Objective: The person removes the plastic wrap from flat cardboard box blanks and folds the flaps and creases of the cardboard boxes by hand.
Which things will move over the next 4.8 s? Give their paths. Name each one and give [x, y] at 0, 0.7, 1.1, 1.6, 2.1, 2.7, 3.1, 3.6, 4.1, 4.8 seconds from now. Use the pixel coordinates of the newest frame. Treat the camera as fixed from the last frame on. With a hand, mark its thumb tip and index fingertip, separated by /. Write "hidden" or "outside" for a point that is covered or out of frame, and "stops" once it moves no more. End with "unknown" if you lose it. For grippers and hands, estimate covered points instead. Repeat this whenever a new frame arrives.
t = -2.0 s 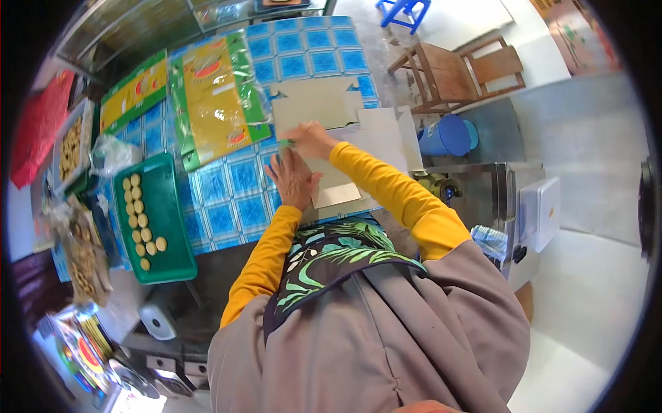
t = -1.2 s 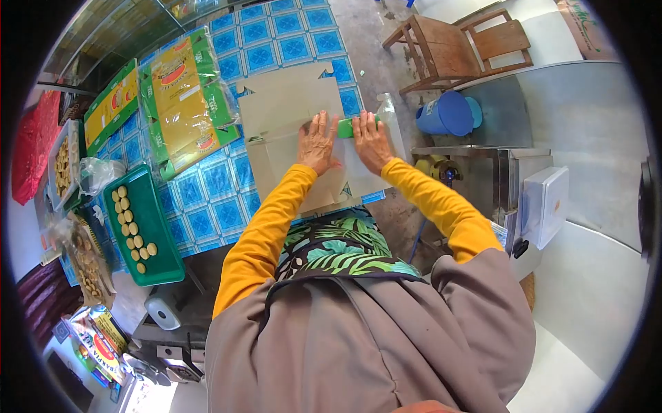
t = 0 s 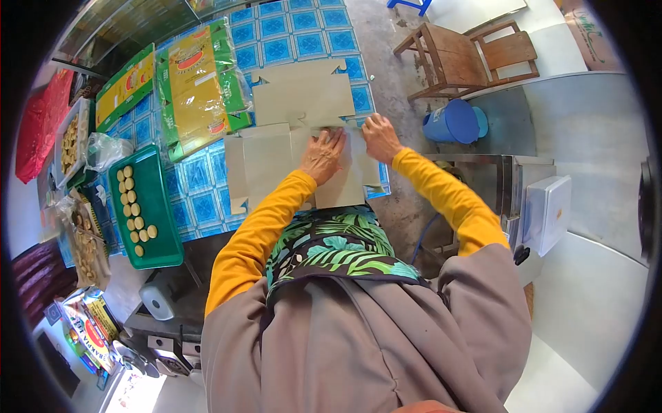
flat cardboard box blank, grey inside, green and yellow outside: [303, 168] [295, 169] [299, 52] [325, 23] [329, 27] stops
flat cardboard box blank, grey inside, green and yellow outside: [302, 95] [302, 95] [302, 95] [309, 129] [310, 153] [312, 153] [314, 152] [314, 152] [316, 162] [316, 160]
left hand: [337, 168]/[345, 134] [256, 185]/[233, 176] [204, 184]/[184, 182] [279, 154]/[259, 143] [272, 178]/[263, 170] [275, 172]/[264, 160] [315, 169]/[304, 142] unknown
right hand: [368, 140]/[367, 133] [355, 162]/[354, 155] [405, 81]/[408, 65] [365, 57]/[363, 62] [346, 127]/[348, 124] [349, 108]/[356, 105] [303, 99]/[295, 86] [298, 91]/[295, 87] [302, 118]/[300, 102] [315, 111]/[310, 96]

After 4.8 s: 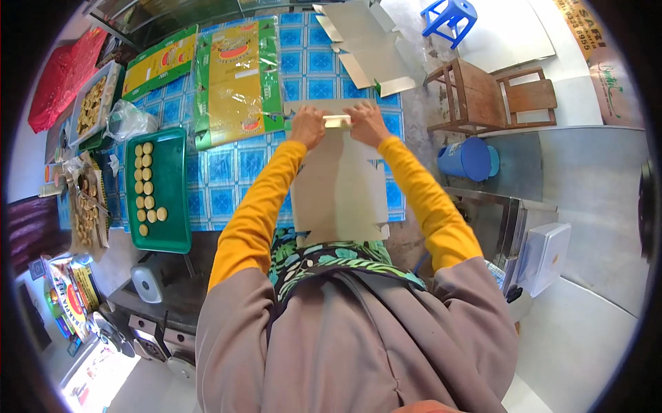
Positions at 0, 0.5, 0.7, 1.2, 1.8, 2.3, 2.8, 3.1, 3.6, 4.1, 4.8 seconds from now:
flat cardboard box blank, grey inside, green and yellow outside: [338, 176] [342, 185] [339, 181] [338, 180] [343, 205] [340, 198] [346, 225] [347, 200] [348, 145] [336, 132] [340, 127]
left hand: [324, 122]/[323, 116] [338, 167]/[334, 164] [339, 186]/[333, 159] [371, 181]/[359, 157] [356, 211]/[348, 182] [356, 200]/[346, 175] [368, 222]/[355, 221] [342, 153]/[349, 154] [312, 155]/[299, 144] [299, 167]/[300, 165] [310, 181]/[311, 182]
right hand: [350, 129]/[347, 114] [360, 185]/[354, 170] [352, 204]/[346, 184] [345, 208]/[339, 188] [368, 240]/[358, 233] [359, 232]/[351, 228] [396, 262]/[370, 255] [405, 197]/[391, 185] [392, 92]/[387, 74] [347, 197]/[343, 184] [314, 178]/[308, 158]

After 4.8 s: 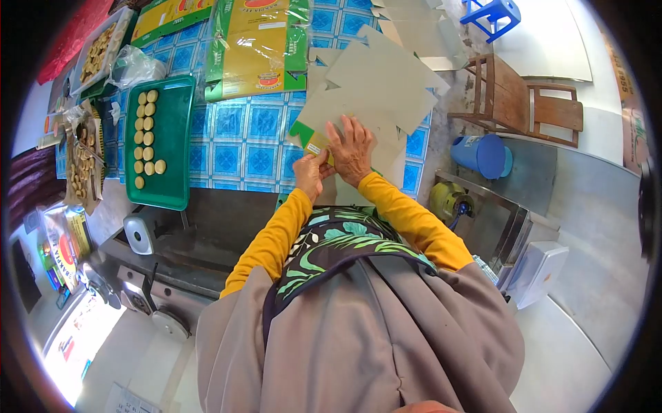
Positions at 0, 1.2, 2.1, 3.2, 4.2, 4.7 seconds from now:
flat cardboard box blank, grey inside, green and yellow outside: [367, 98] [370, 121] [360, 142] [366, 155] stops
left hand: [324, 149]/[326, 151] [295, 97]/[288, 86] [291, 114]/[294, 119] [302, 103]/[305, 110] [351, 140]/[352, 109] [349, 135]/[368, 122]
right hand: [330, 147]/[328, 125] [434, 118]/[435, 106] [323, 121]/[317, 113] [319, 129]/[309, 114] [376, 122]/[370, 110] [372, 147]/[367, 132]

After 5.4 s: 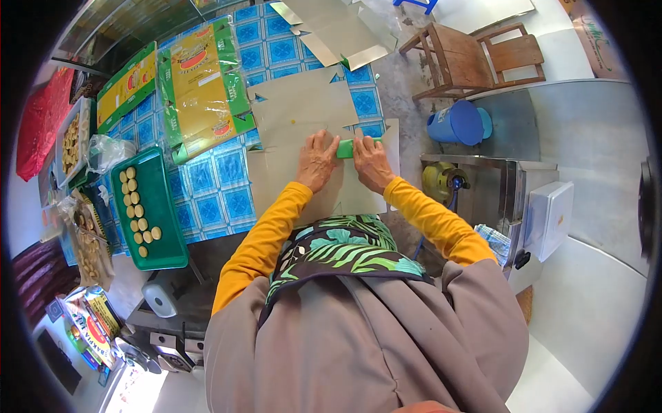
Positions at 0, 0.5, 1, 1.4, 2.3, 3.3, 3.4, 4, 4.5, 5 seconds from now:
flat cardboard box blank, grey inside, green and yellow outside: [326, 176] [327, 176] [328, 176] [335, 167] [323, 152] stops
left hand: [331, 165]/[335, 137] [332, 159]/[336, 136] [329, 160]/[336, 135] [345, 132]/[344, 130] [317, 173]/[318, 153] [326, 160]/[329, 121] [325, 161]/[327, 121] [324, 165]/[336, 120] [342, 150]/[346, 129] [349, 136]/[357, 126]
right hand: [359, 154]/[359, 145] [388, 128]/[378, 115] [387, 156]/[387, 146] [412, 133]/[421, 116] [338, 116]/[341, 101] [355, 129]/[348, 115] [369, 116]/[362, 101] [365, 152]/[367, 132] [392, 131]/[388, 114] [384, 114]/[378, 112]

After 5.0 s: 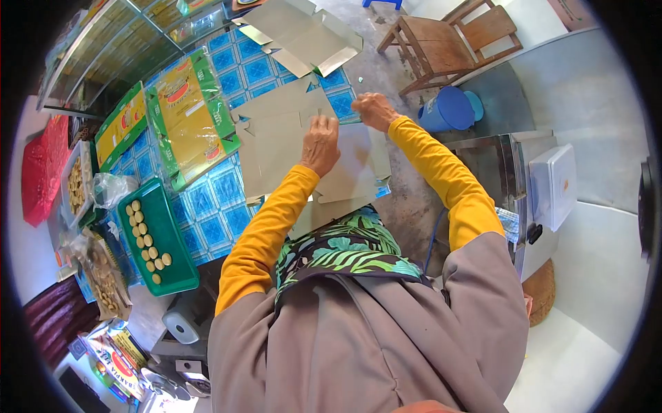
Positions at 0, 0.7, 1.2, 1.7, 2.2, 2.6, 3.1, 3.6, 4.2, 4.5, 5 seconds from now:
flat cardboard box blank, grey inside, green and yellow outside: [313, 160] [304, 167] [310, 163] [303, 162] [312, 169] [321, 174] [321, 184] [325, 188] [327, 188] [328, 189] [325, 193]
left hand: [330, 138]/[336, 127] [322, 138]/[323, 137] [320, 151]/[321, 133] [312, 153]/[310, 131] [260, 189]/[245, 181] [274, 190]/[270, 192] [276, 191]/[271, 193] [278, 191]/[272, 194] [277, 191]/[271, 193] [278, 189]/[272, 191] [269, 191]/[271, 191]
right hand: [362, 112]/[356, 111] [357, 119]/[353, 117] [375, 139]/[369, 128] [371, 129]/[372, 128] [284, 141]/[273, 125] [292, 153]/[281, 142] [297, 187]/[290, 158] [296, 196]/[306, 162] [269, 161]/[259, 149] [274, 168]/[263, 160] [271, 200]/[256, 175]

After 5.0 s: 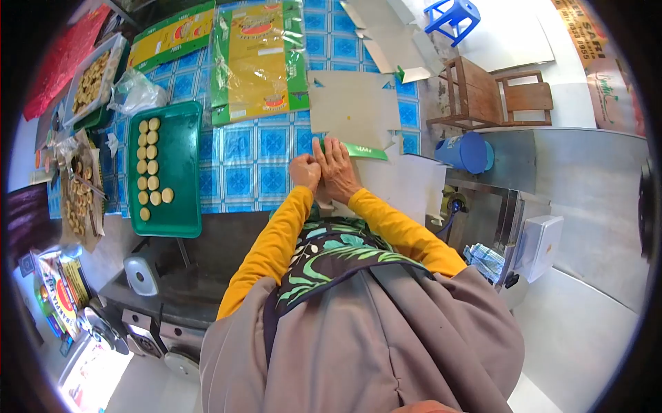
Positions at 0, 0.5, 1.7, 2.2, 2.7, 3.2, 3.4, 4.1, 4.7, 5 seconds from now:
flat cardboard box blank, grey inside, green and yellow outside: [378, 184] [380, 182] [399, 23] [390, 34] [391, 26] [387, 29] [387, 30] [390, 30] outside [417, 120]
left hand: [313, 162]/[314, 163] [325, 158]/[323, 156] [338, 73]/[343, 76] [331, 151]/[329, 148] [324, 159]/[319, 152] [323, 162]/[320, 153] [322, 162]/[320, 153] [323, 163]/[322, 153] [337, 98]/[350, 100] [337, 97]/[369, 109]
right hand: [320, 171]/[319, 141] [404, 137]/[430, 116] [442, 52]/[439, 47] [431, 70]/[437, 59] [390, 62]/[392, 52] [367, 71]/[366, 63] [364, 67]/[367, 62] [376, 70]/[378, 69] [543, 62]/[526, 50] [494, 65]/[481, 58]

